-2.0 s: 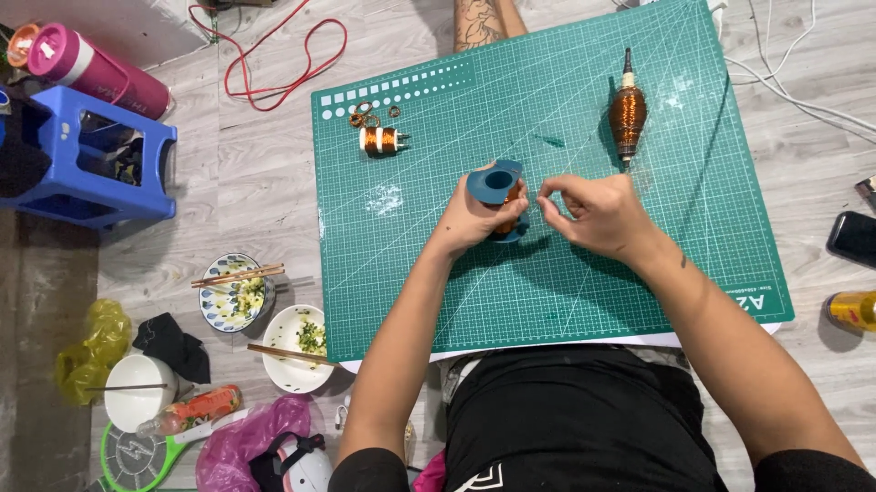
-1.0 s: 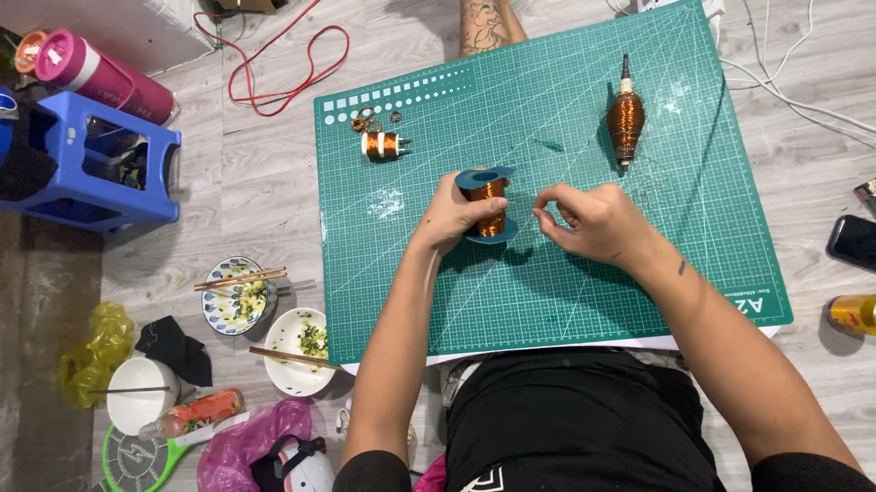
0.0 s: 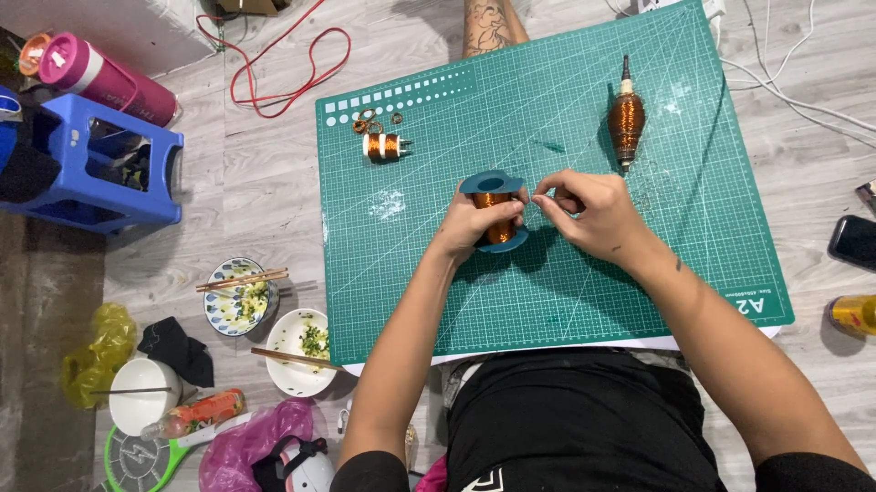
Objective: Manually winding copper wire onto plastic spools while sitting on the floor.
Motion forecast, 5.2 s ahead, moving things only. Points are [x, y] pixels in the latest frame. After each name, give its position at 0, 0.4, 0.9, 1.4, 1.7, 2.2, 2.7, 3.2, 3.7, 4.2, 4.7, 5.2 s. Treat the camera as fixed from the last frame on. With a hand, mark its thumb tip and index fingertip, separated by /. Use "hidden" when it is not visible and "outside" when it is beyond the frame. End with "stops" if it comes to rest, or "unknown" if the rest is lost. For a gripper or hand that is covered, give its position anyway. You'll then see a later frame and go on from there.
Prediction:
blue plastic spool of copper wire: [497, 212] [491, 206] [496, 205] [494, 202] [491, 201] [493, 201] [500, 201] [499, 201] [501, 201] [497, 198] [478, 189] [478, 197]
left hand: [525, 208]/[521, 199] [520, 199]/[517, 192] [529, 204]/[524, 190] [527, 202]/[522, 188] [522, 194]/[520, 185] [526, 196]/[522, 188] [535, 203]/[527, 190] [534, 203]/[528, 186] [535, 203]/[529, 185] [528, 193]/[524, 184] [510, 177]/[505, 173] [514, 198]/[509, 188]
right hand: [544, 195]/[540, 193] [541, 196]/[538, 195] [537, 197]/[529, 193] [537, 195]/[535, 191] [541, 191]/[540, 189] [538, 197]/[538, 198] [540, 187]/[536, 187] [541, 184]/[538, 185] [536, 192]/[534, 193] [537, 205]/[537, 203] [559, 179]/[552, 176] [598, 171]/[590, 166]

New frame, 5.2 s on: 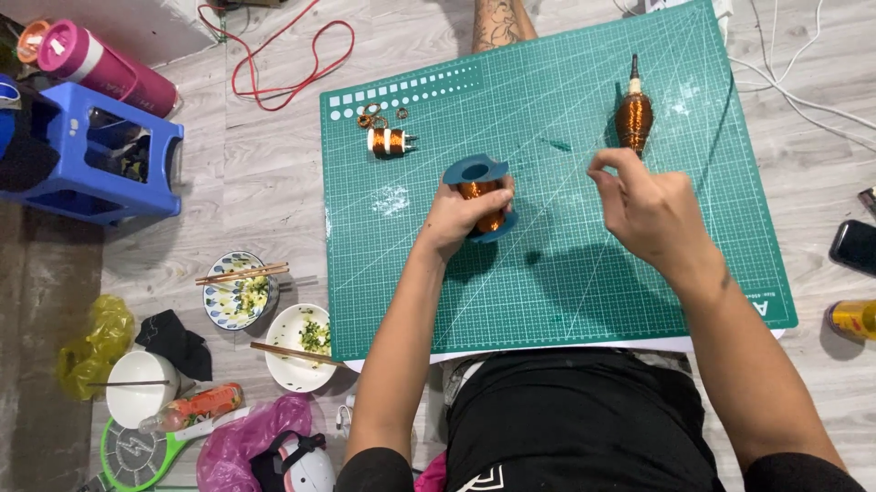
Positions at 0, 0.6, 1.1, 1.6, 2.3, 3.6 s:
blue plastic spool of copper wire: [482, 197] [547, 243] [533, 238] [528, 234] [522, 229] [534, 247]
left hand: [518, 198]/[512, 188] [568, 271]/[571, 243] [558, 266]/[561, 241] [548, 263]/[552, 242] [545, 253]/[547, 236] [534, 272]/[550, 244]
right hand: [601, 172]/[594, 167] [591, 267]/[591, 248] [581, 275]/[588, 259] [582, 284]/[580, 253] [591, 271]/[581, 235] [579, 241]/[552, 228]

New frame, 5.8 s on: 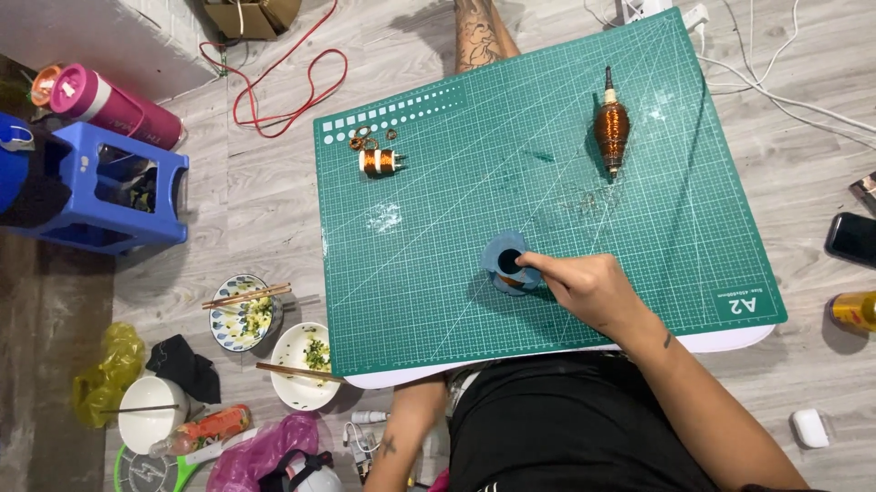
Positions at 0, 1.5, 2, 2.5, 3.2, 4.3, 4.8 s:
blue plastic spool of copper wire: [512, 265] [498, 249] [509, 279] [515, 332] [492, 231] [532, 311] [504, 237]
left hand: [465, 490]/outside [503, 272]/[503, 235] [500, 305]/[493, 277] [510, 364]/[507, 326] [501, 254]/[482, 240] [548, 335]/[518, 323] [526, 258]/[500, 255]
right hand: [545, 263]/[521, 253] [536, 236]/[531, 236] [534, 288]/[528, 283] [540, 284]/[532, 282] [549, 288]/[537, 272] [564, 272]/[559, 268] [562, 290]/[556, 285]

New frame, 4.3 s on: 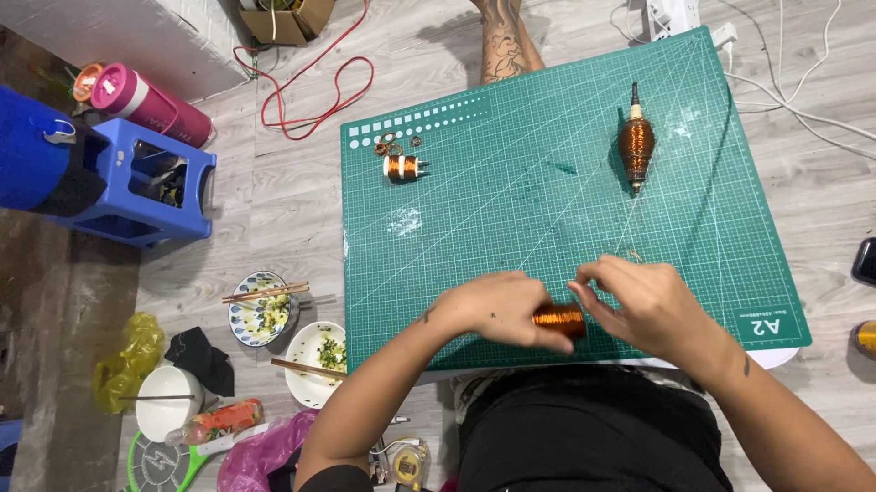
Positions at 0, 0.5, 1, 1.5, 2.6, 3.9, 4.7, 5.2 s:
blue plastic spool of copper wire: [550, 321] [524, 247] [552, 347] [540, 260] [557, 311] [490, 267] [505, 240] [500, 227]
left hand: [566, 346]/[535, 333] [546, 268]/[520, 265] [556, 375]/[537, 361] [563, 283]/[525, 276] [557, 333]/[540, 316] [490, 292]/[502, 269] [501, 249]/[512, 219] [505, 228]/[511, 210]
right hand: [582, 283]/[578, 280] [581, 301]/[575, 296] [578, 290]/[576, 287] [580, 301]/[582, 296] [588, 270]/[589, 267] [529, 252]/[529, 249] [544, 218]/[542, 216] [534, 220]/[534, 219]

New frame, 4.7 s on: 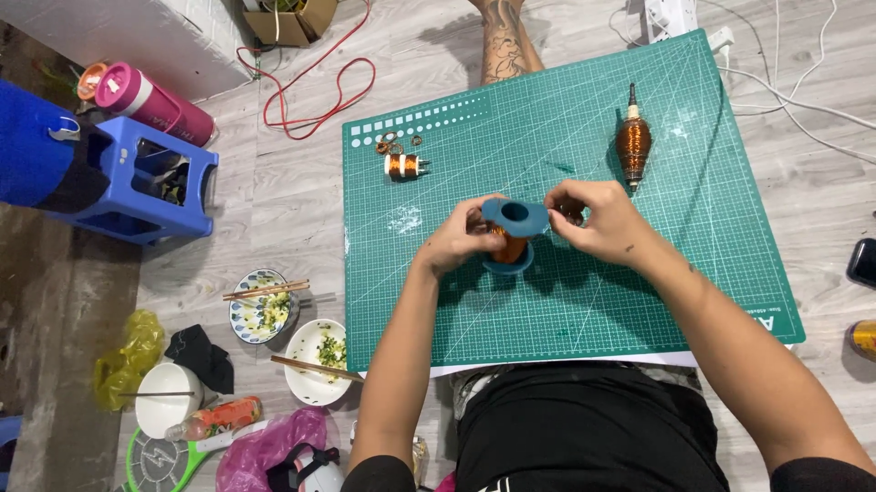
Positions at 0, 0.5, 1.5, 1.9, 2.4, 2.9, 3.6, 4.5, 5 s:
blue plastic spool of copper wire: [511, 235] [505, 222] [509, 221] [504, 217] [506, 218] [503, 218] [504, 219] [510, 222] [510, 223]
left hand: [507, 244]/[517, 214] [511, 223]/[516, 205] [534, 226]/[527, 208] [531, 212]/[526, 198] [529, 211]/[526, 200] [519, 205]/[517, 199] [514, 204]/[517, 198] [534, 219]/[531, 209] [534, 219]/[531, 208]
right hand: [550, 214]/[548, 211] [539, 215]/[539, 214] [532, 215]/[532, 211] [542, 201]/[538, 201] [548, 197]/[542, 196] [537, 217]/[524, 208] [541, 207]/[538, 202] [541, 207]/[551, 210] [549, 217]/[536, 218]

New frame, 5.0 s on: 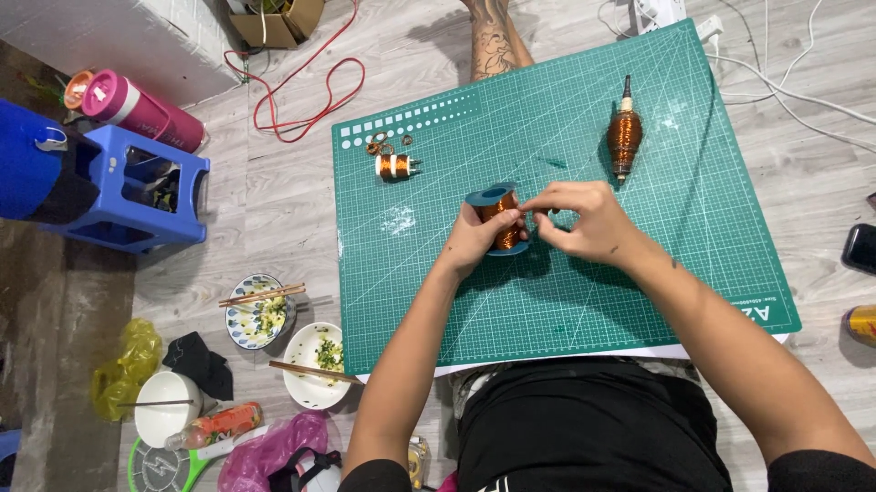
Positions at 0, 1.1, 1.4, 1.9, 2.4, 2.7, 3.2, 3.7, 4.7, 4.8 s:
blue plastic spool of copper wire: [500, 220] [492, 216] [490, 217] [490, 216] [492, 219] [494, 223] [498, 219] [495, 229] [513, 269] [508, 265]
left hand: [523, 216]/[521, 205] [511, 205]/[509, 201] [507, 204]/[508, 201] [508, 205]/[508, 200] [511, 208]/[512, 206] [511, 211]/[512, 210] [526, 225]/[520, 213] [513, 230]/[513, 220] [529, 279]/[538, 271] [525, 273]/[532, 270]
right hand: [537, 213]/[525, 214] [535, 203]/[530, 202] [537, 205]/[530, 204] [538, 208]/[528, 210] [541, 218]/[521, 215] [537, 211]/[525, 210] [533, 205]/[533, 209] [551, 230]/[529, 229] [580, 317]/[614, 342] [586, 306]/[620, 333]

